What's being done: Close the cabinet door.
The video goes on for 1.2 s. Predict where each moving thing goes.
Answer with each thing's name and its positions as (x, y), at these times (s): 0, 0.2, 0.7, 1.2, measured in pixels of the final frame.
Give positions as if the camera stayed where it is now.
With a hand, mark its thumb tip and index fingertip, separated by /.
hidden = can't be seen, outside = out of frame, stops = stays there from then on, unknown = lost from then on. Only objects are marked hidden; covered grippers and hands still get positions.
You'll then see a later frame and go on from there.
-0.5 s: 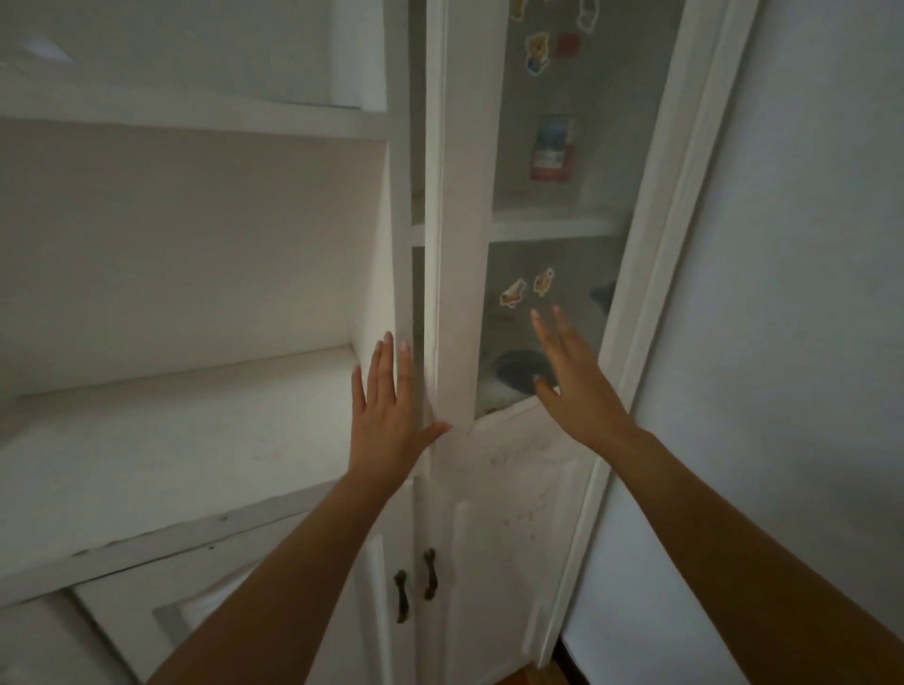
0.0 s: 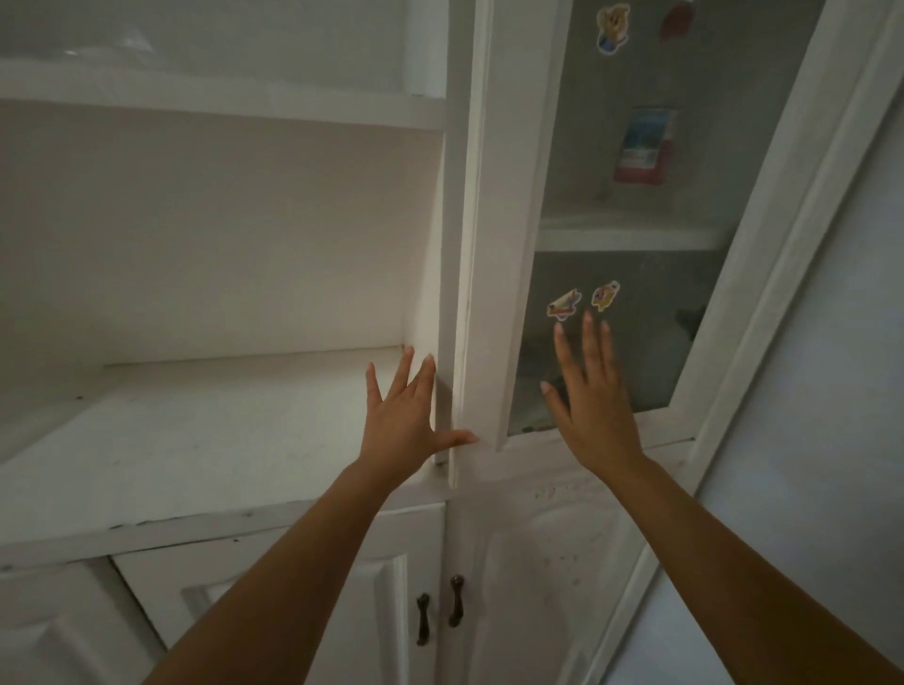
left hand: (480, 432)/(432, 345) (476, 423)/(433, 347) (473, 412)/(431, 351) (449, 422)/(424, 369)
right hand: (542, 377)/(563, 319) (533, 373)/(558, 317) (525, 370)/(552, 314) (559, 391)/(570, 334)

